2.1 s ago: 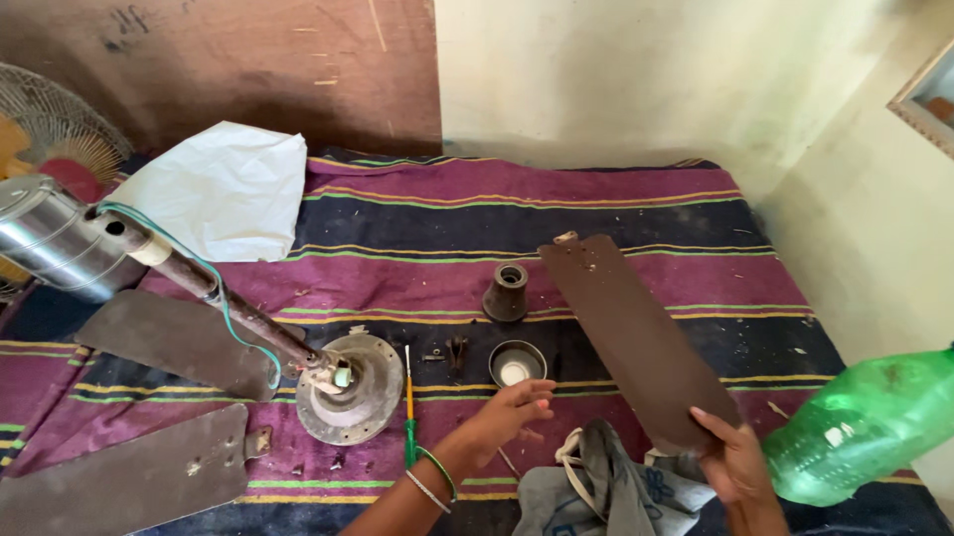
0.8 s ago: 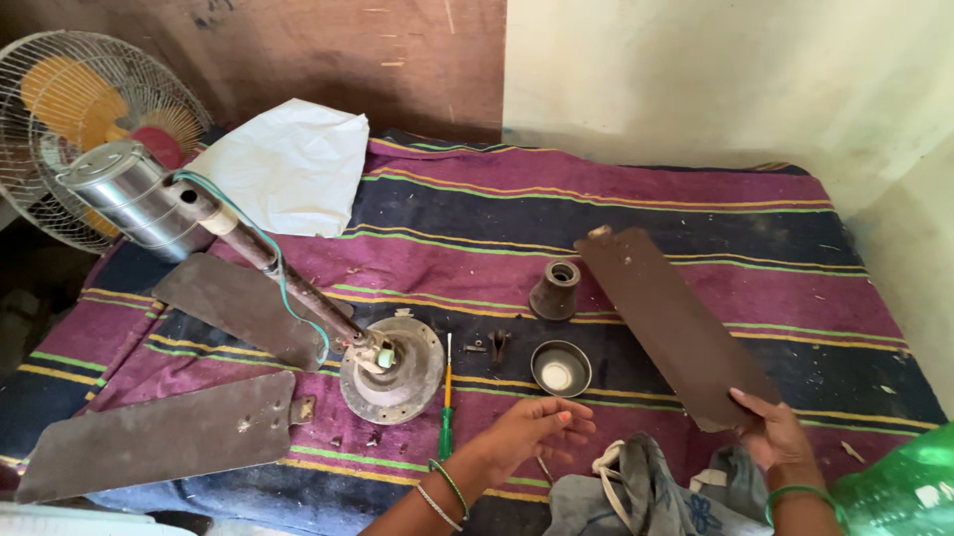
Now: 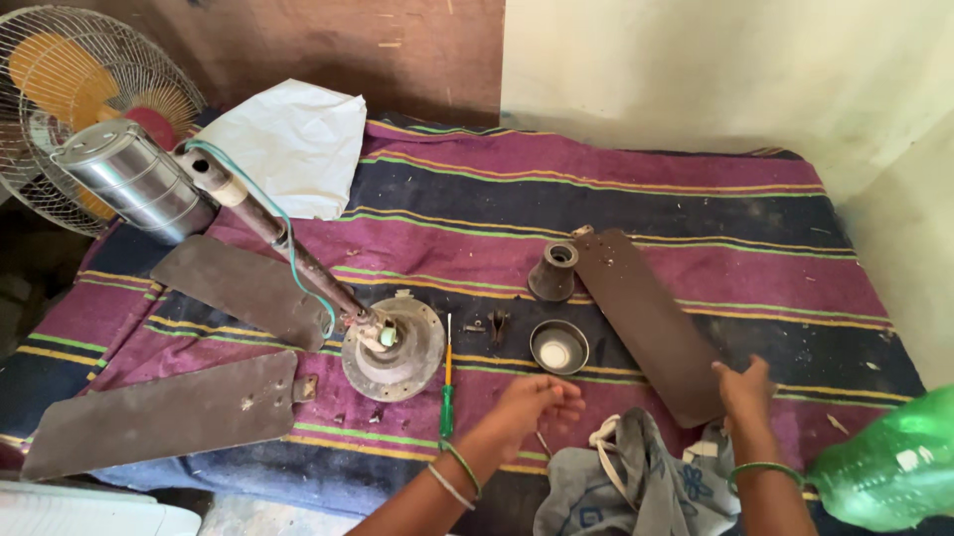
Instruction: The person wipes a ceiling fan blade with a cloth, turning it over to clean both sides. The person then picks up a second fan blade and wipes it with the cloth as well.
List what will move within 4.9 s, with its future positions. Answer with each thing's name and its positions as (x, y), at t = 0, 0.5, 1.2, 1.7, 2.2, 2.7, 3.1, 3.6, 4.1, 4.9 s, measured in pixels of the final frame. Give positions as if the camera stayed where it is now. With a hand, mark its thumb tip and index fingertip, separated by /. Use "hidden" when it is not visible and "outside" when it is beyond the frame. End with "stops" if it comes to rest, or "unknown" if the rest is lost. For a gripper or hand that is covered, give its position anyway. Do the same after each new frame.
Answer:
brown fan blade: (650, 325) (556, 367) stops
brown fan blade with chipped spot: (164, 417) (164, 417) (164, 417) (164, 417) (227, 389) (195, 391) (121, 368) (145, 392) (229, 400) (576, 509)
left hand: (560, 388)/(575, 393) (504, 382)/(526, 387) (311, 430)/(329, 414) (273, 399)/(253, 401) (243, 406)/(248, 419) (227, 399)/(237, 395) (174, 410)/(183, 407) (162, 426)/(170, 422) (264, 419)/(285, 427) (465, 407)/(449, 381)
right hand: (715, 364)/(751, 355) (627, 335)/(619, 317) (337, 400)/(322, 385) (266, 395)/(253, 374) (275, 394)/(267, 357) (313, 400)/(321, 370) (328, 382)/(358, 371) (366, 354)/(367, 350) (446, 335)/(430, 338) (860, 358)/(826, 362)

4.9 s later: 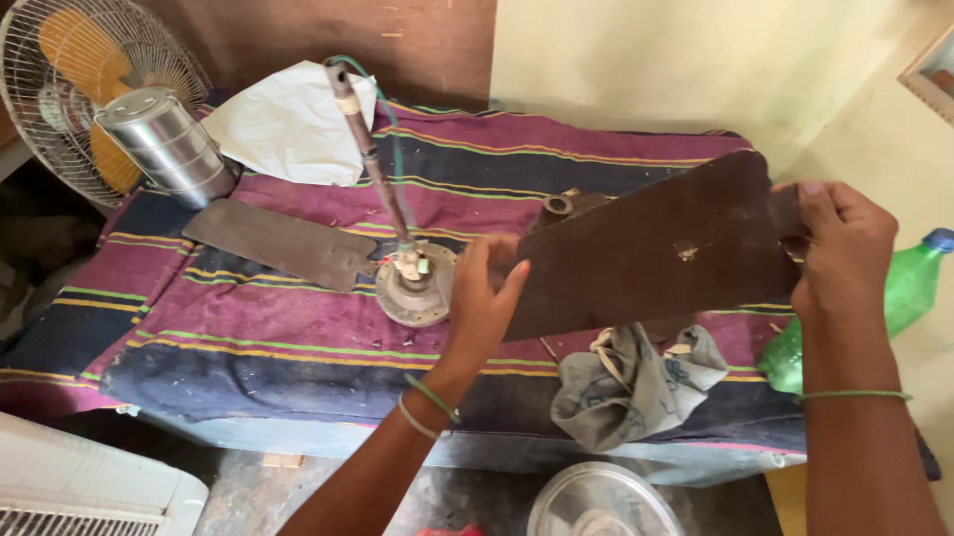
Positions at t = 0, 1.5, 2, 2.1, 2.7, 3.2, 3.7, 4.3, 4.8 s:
brown fan blade with chipped spot: (648, 250) (510, 140) (497, 169) (501, 165) (519, 161) (523, 174) (519, 178) (549, 174) (525, 163)
grey drawstring cloth: (634, 384) (634, 384) (634, 384) (634, 384) (634, 384) (634, 384) (629, 387) (654, 376) (635, 342)
thin metal stick: (549, 350) (549, 350) (549, 350) (549, 350) (548, 344) (603, 311) (594, 302) (594, 302) hidden
left hand: (525, 263)/(511, 245) (510, 181)/(518, 148) (474, 180)/(482, 143) (472, 182)/(479, 144) (460, 187)/(463, 149) (458, 204)/(459, 169) (454, 192)/(453, 171) (507, 195)/(512, 181) (503, 186)/(500, 155)
right hand: (805, 183)/(783, 194) (496, 141)/(484, 132) (570, 292)/(572, 292) (557, 337)/(558, 330) (556, 372)/(563, 368) (592, 339)/(597, 345) (654, 353)/(696, 323) (719, 341)/(755, 336) (584, 285)/(578, 271)

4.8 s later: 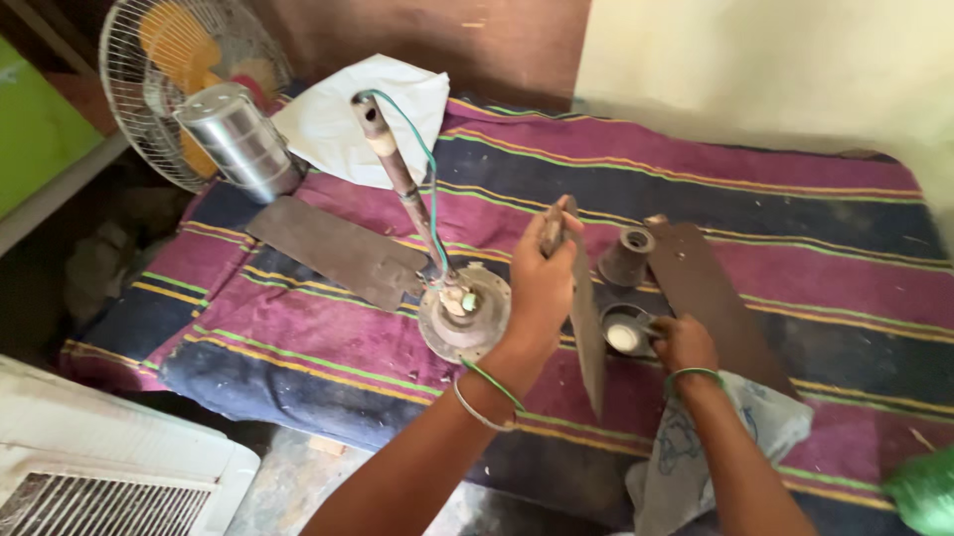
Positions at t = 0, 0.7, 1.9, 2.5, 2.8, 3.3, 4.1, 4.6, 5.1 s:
brown fan blade with chipped spot: (586, 310) (558, 316) (626, 350) (648, 334) (667, 328) (677, 342) (683, 341) (697, 364) (713, 315)
grey drawstring cloth: (715, 439) (700, 428) (692, 459) (677, 433) (688, 439) (709, 455) (735, 513) (791, 531) outside
left hand: (570, 245)/(571, 207) (537, 254)/(534, 247) (629, 251)/(632, 243) (660, 226)/(682, 218) (699, 233)/(722, 224) (727, 231)/(747, 222) (725, 221)/(770, 245) (733, 240)/(771, 255) (718, 223)/(756, 242)
right hand: (659, 344)/(655, 325) (661, 328)/(651, 309) (670, 267)/(664, 234) (680, 283)/(683, 246) (724, 266)/(734, 227) (726, 302)/(735, 258) (743, 313)/(732, 275) (775, 324)/(759, 284) (716, 385)/(711, 343)

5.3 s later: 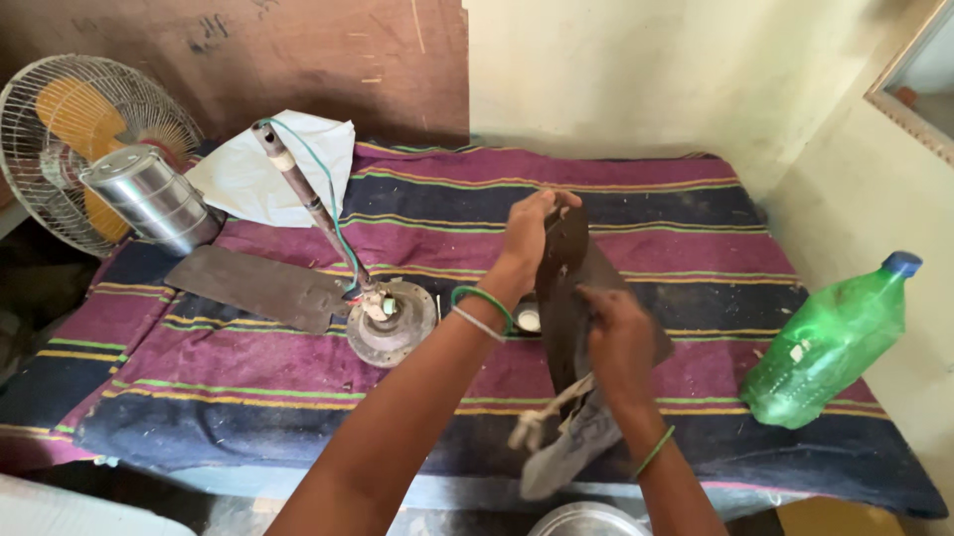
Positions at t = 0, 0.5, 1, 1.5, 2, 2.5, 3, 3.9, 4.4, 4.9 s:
brown fan blade with chipped spot: (562, 295) (541, 277) (546, 284) (552, 283) (551, 281) (550, 283) (547, 293) (542, 303) (552, 315) (537, 290)
grey drawstring cloth: (578, 424) (548, 430) (555, 430) (557, 420) (551, 418) (569, 420) (564, 367) (557, 375) (618, 397) (557, 394)
left hand: (546, 196)/(574, 205) (525, 197)/(552, 205) (530, 202)/(560, 212) (541, 204)/(567, 217) (542, 203)/(568, 217) (539, 204)/(565, 218) (556, 202)/(583, 204) (543, 207)/(578, 224) (537, 196)/(557, 231) (519, 194)/(536, 228)
right hand: (595, 309)/(573, 281) (545, 333)/(542, 294) (560, 328)/(553, 292) (575, 313)/(568, 277) (569, 309)/(561, 276) (573, 331)/(557, 298) (577, 238)/(585, 201) (574, 290)/(554, 257) (595, 261)/(594, 226) (572, 280)/(583, 254)

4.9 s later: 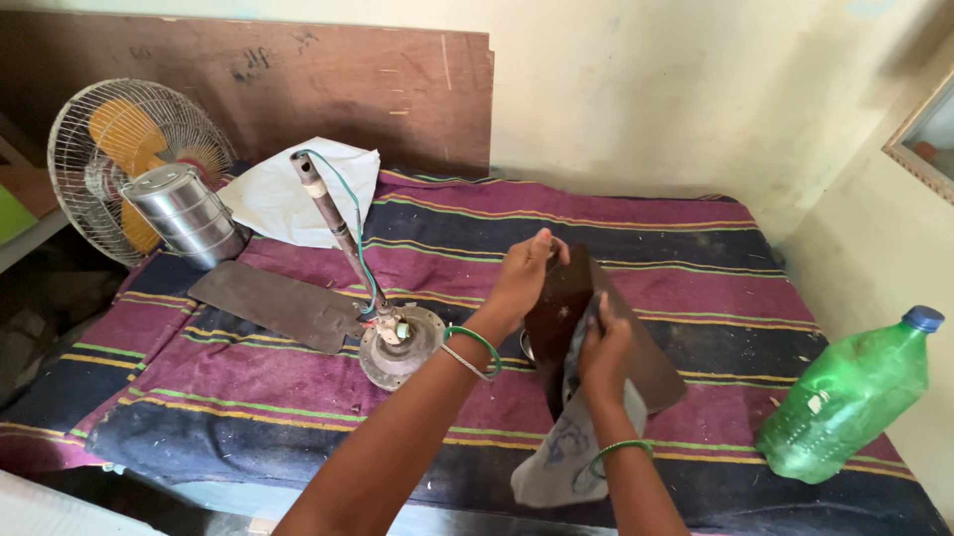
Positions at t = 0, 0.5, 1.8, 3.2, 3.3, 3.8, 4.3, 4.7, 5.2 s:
brown fan blade with chipped spot: (559, 325) (559, 322) (579, 330) (563, 293) (567, 295) (571, 350) (551, 331) (553, 327) (556, 337)
grey drawstring cloth: (574, 432) (573, 476) (673, 435) (550, 406) (562, 404) (648, 405) (574, 397) (569, 420) (594, 438)
left hand: (545, 230)/(561, 264) (544, 225)/(561, 259) (565, 228)/(583, 261) (551, 227)/(573, 257) (547, 229)/(569, 258) (553, 231)/(576, 264) (531, 232)/(556, 262) stops
right hand: (594, 316)/(605, 291) (580, 355)/(585, 327) (795, 422)/(724, 413) (555, 349)/(582, 336) (557, 355)/(578, 347) (642, 365)/(669, 359) (581, 346)/(590, 330) (578, 381)/(580, 362) (599, 401)/(597, 379)

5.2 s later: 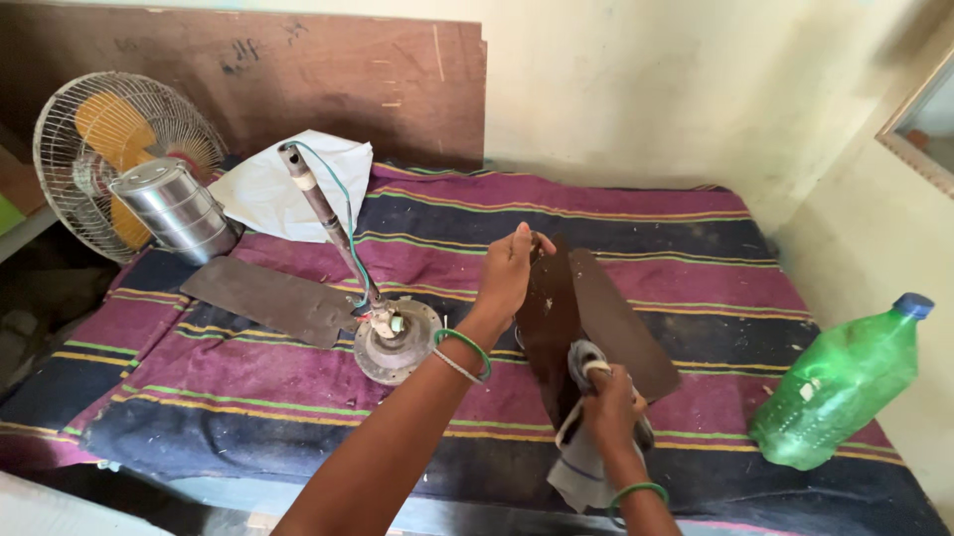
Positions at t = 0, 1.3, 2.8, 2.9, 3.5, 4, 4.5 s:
grey drawstring cloth: (590, 429) (648, 442) (570, 447) (575, 453) (563, 441) (584, 444) (575, 444)
right hand: (595, 392)/(594, 371) (725, 371)/(726, 371) (552, 394)/(564, 379) (565, 393)/(575, 378) (564, 380)/(567, 351) (614, 360)/(623, 334) (587, 355)/(593, 336)

